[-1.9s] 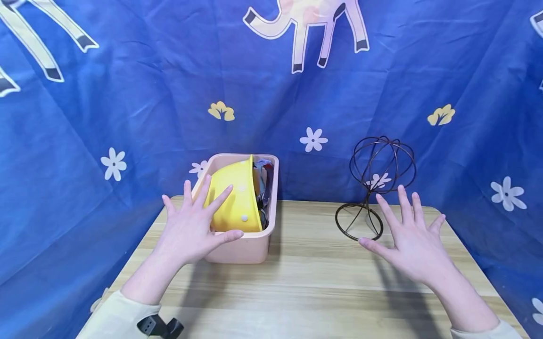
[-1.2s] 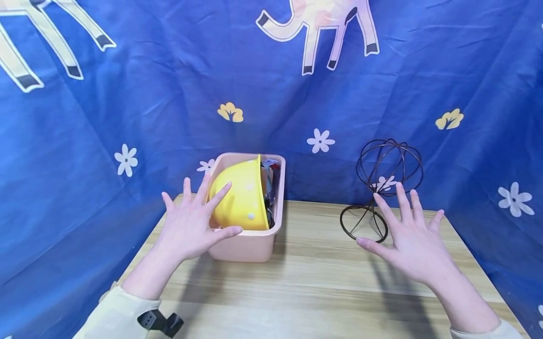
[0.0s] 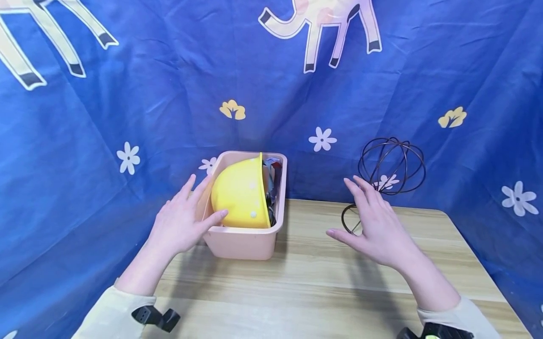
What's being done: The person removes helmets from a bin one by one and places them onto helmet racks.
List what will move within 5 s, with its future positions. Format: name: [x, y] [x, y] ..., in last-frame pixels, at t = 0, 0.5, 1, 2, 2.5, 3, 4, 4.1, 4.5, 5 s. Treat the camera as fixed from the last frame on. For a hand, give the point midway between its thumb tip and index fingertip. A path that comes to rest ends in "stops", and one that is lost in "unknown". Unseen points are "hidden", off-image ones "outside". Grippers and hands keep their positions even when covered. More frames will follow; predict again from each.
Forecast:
left hand: [203, 192] [193, 186] [189, 186] [185, 196] stops
right hand: [323, 205] [313, 203] [306, 200] [292, 197] [283, 193] [275, 188] [255, 187] [253, 188] [246, 190] [243, 191]

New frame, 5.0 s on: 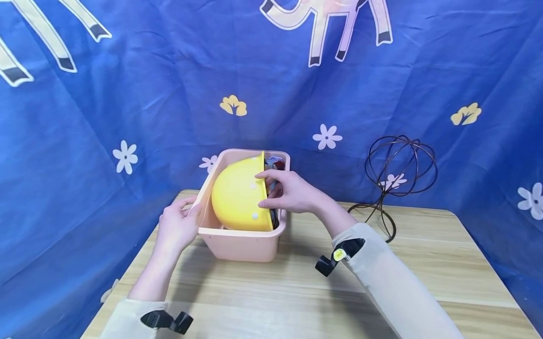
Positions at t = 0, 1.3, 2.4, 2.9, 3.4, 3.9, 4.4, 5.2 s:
yellow hard hat: [242, 194] [240, 195] [244, 191] [249, 175] [255, 164] [270, 153] [295, 141] [336, 130]
right hand: [244, 192] [235, 193] [243, 185] [252, 168] [262, 156] [280, 145] [310, 131] [357, 121]

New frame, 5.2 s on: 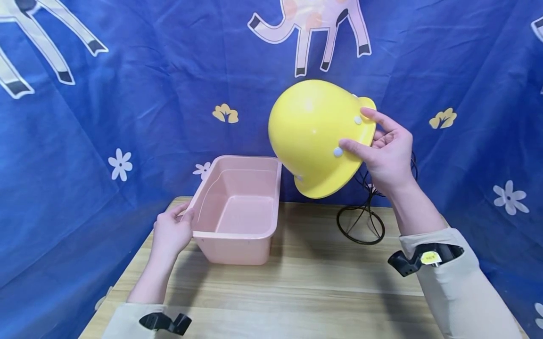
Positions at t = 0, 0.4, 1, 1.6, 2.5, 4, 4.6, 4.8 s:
yellow hard hat: [319, 135] [332, 135] [349, 135] [368, 133] [387, 141] [389, 161] [386, 161] [384, 161]
right hand: [338, 126] [353, 125] [370, 125] [393, 127] [417, 139] [419, 169] [409, 179] [407, 180]

